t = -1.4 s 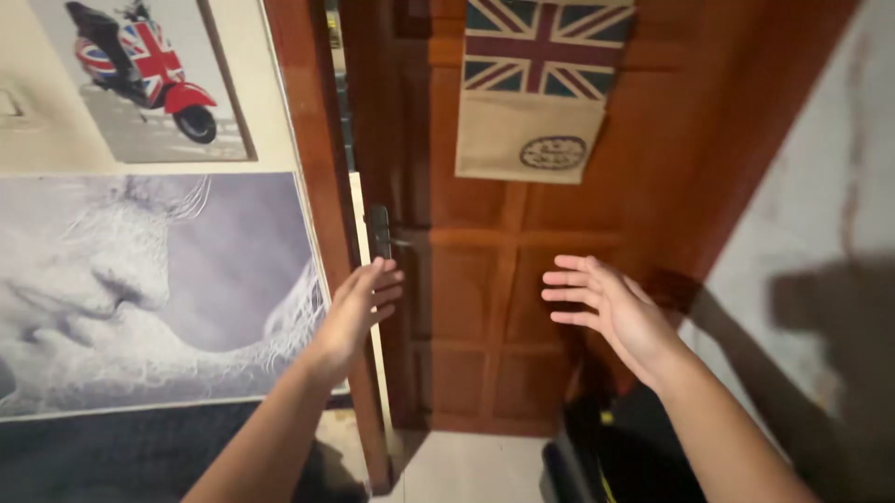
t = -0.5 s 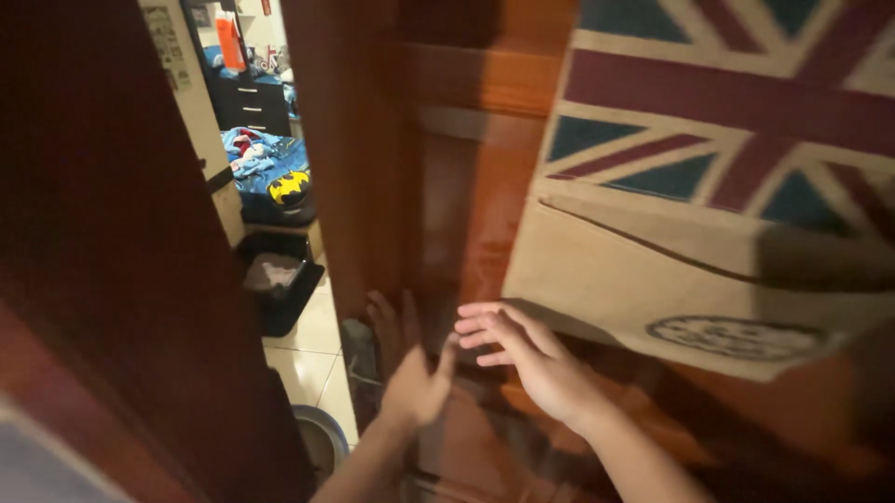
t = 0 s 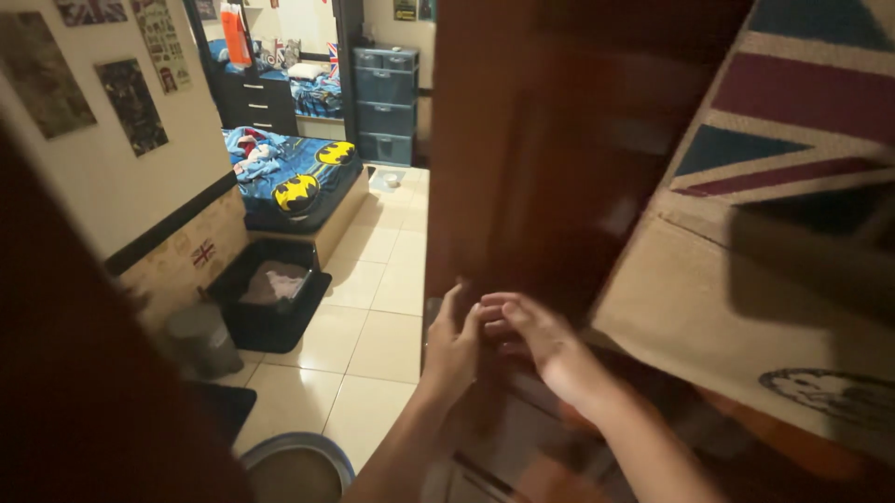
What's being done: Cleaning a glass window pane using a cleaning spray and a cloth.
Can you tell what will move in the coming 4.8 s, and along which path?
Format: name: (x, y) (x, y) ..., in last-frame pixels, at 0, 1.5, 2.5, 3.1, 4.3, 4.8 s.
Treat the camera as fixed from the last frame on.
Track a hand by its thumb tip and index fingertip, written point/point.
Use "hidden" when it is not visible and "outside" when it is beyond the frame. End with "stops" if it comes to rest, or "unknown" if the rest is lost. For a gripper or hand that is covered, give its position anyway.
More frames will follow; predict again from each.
folded white cloth with blue stain and stripes: hidden (570, 172) (570, 172) (569, 180) (522, 141) (486, 129)
left hand: (476, 307)/(461, 282) (476, 85)/(504, 102) (561, 171)/(570, 152) (559, 188)/(563, 186) (503, 123)/(507, 130) (489, 124)/(494, 135)
right hand: (507, 303)/(480, 305) (574, 113)/(568, 117) (601, 131)/(595, 139) (602, 140)/(598, 149) (532, 133)/(531, 140) (488, 126)/(491, 124)

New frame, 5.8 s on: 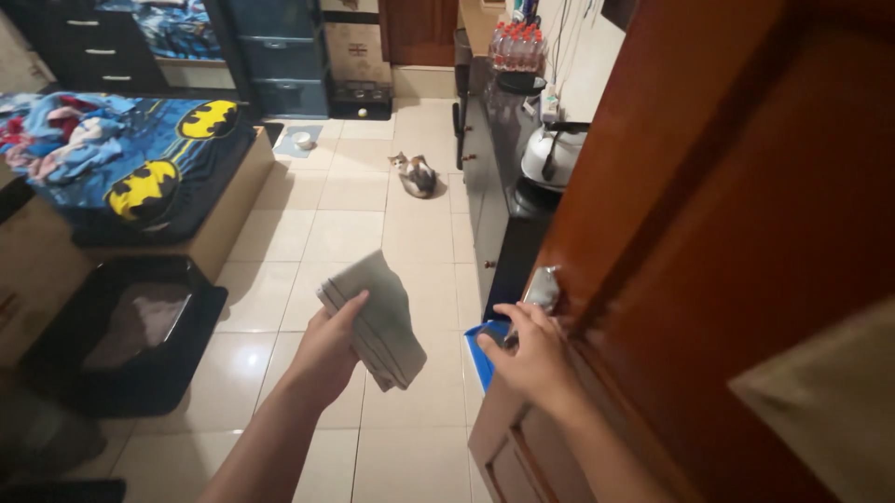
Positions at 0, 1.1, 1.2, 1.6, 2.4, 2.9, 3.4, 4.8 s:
brown wooden door: (713, 293) outside outside outside hidden hidden hidden hidden
folded white cloth with blue stain and stripes: (373, 320) outside outside outside hidden hidden hidden hidden
left hand: (361, 293)/(373, 290) outside outside outside unknown
right hand: (483, 340)/(499, 308) outside outside outside unknown

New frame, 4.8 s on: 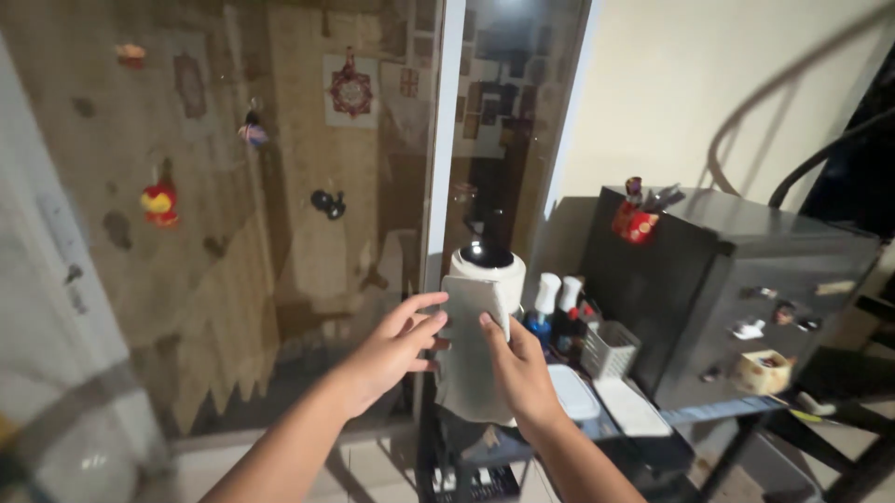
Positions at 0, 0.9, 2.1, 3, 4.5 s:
folded white cloth with blue stain and stripes: (473, 349) (461, 228) (497, 237) (469, 224) (374, 159)
spray bottle with white top and blue liquid: (541, 314) (541, 314) (550, 317) (498, 183) (447, 193)
left hand: (440, 316)/(448, 301) (427, 197)/(434, 197) (500, 224)/(506, 227) (471, 209)/(475, 216) (365, 141)/(372, 136)
right hand: (486, 322)/(471, 325) (479, 208)/(471, 214) (550, 307)/(568, 311) (519, 139)/(523, 148) (446, 155)/(453, 155)

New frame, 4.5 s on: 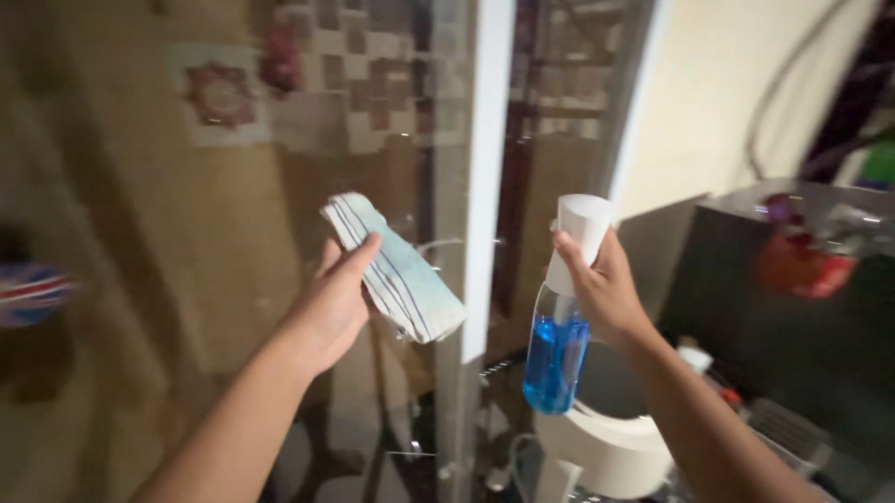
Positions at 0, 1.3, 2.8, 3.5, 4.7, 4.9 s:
folded white cloth with blue stain and stripes: (396, 270) (454, 336) (267, 199) (395, 136) (396, 39) (362, 200)
spray bottle with white top and blue liquid: (566, 307) (622, 323) stops
left hand: (373, 238)/(372, 214) (439, 271)/(449, 268) (123, 131)/(139, 70) (153, 140)/(163, 83) (135, 148)/(162, 89) (125, 151)/(152, 87)
right hand: (561, 234)/(558, 225) (502, 301)/(461, 309) (236, 240)/(239, 155) (362, 157)/(386, 93) (366, 72)/(364, 1) (341, 241)/(348, 168)

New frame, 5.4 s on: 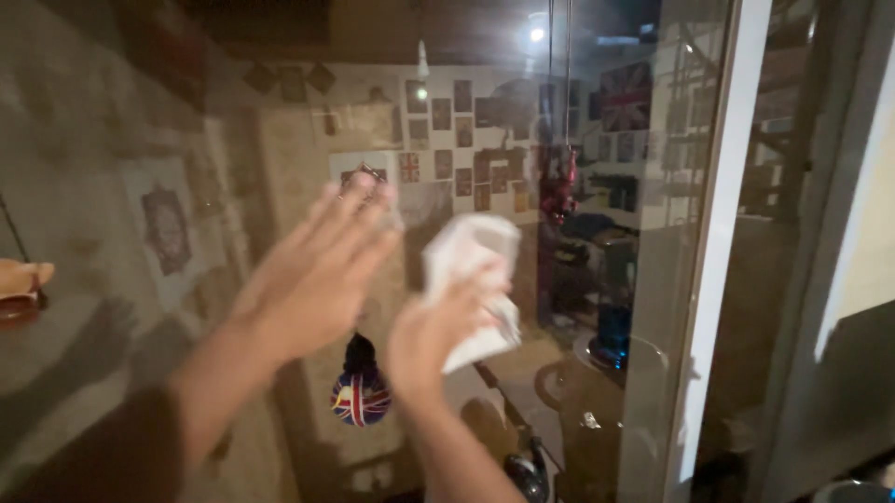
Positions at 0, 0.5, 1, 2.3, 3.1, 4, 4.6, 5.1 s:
folded white cloth with blue stain and stripes: (473, 289) (648, 302) (444, 267) (454, 107) (430, 186) (371, 191) (387, 176) (407, 161)
left hand: (352, 264)/(396, 219) (336, 260)/(350, 209) (331, 265)/(346, 210) (193, 220)/(187, 160) (220, 227)/(201, 167) (210, 220)/(202, 163) (232, 232)/(206, 164) (238, 236)/(205, 162)
right hand: (425, 299)/(496, 264) (609, 298)/(652, 275) (407, 297)/(436, 230) (438, 169)/(410, 94) (425, 260)/(378, 162) (402, 216)/(326, 149) (352, 229)/(320, 176) (381, 217)/(344, 164)

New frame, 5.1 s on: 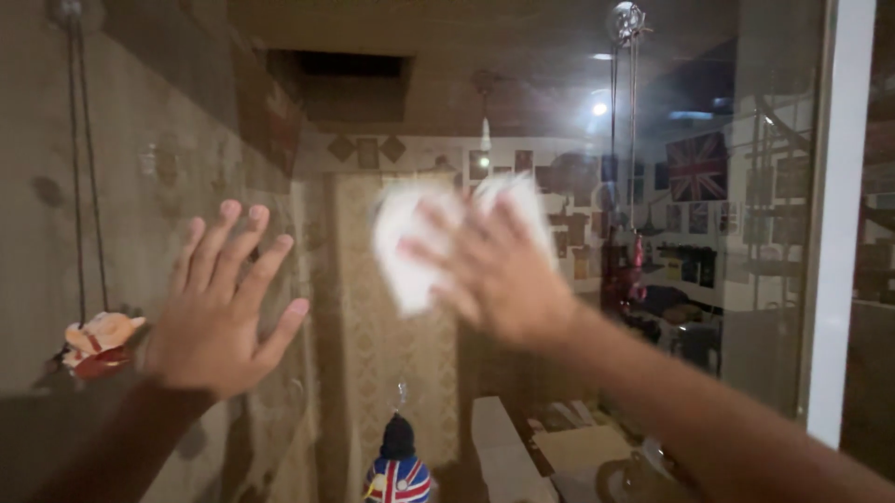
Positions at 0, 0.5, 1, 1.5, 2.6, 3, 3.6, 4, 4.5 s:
folded white cloth with blue stain and stripes: (461, 240) (506, 161) (524, 156) (455, 235) (493, 113) (464, 163) (548, 52) (478, 211) (460, 243)
left hand: (300, 305)/(282, 238) (302, 305)/(284, 239) (303, 308)/(286, 239) (302, 306)/(284, 237) (295, 300)/(274, 239) (377, 203)/(360, 141) (396, 192)/(380, 123) (394, 178)/(376, 118) (399, 183)/(374, 118)
right hand: (432, 293)/(402, 241) (451, 228)/(434, 169) (480, 178)/(492, 117) (427, 287)/(406, 239) (458, 172)/(462, 106) (438, 221)/(421, 153) (505, 94)/(520, 30) (467, 267)/(448, 220) (435, 292)/(411, 232)

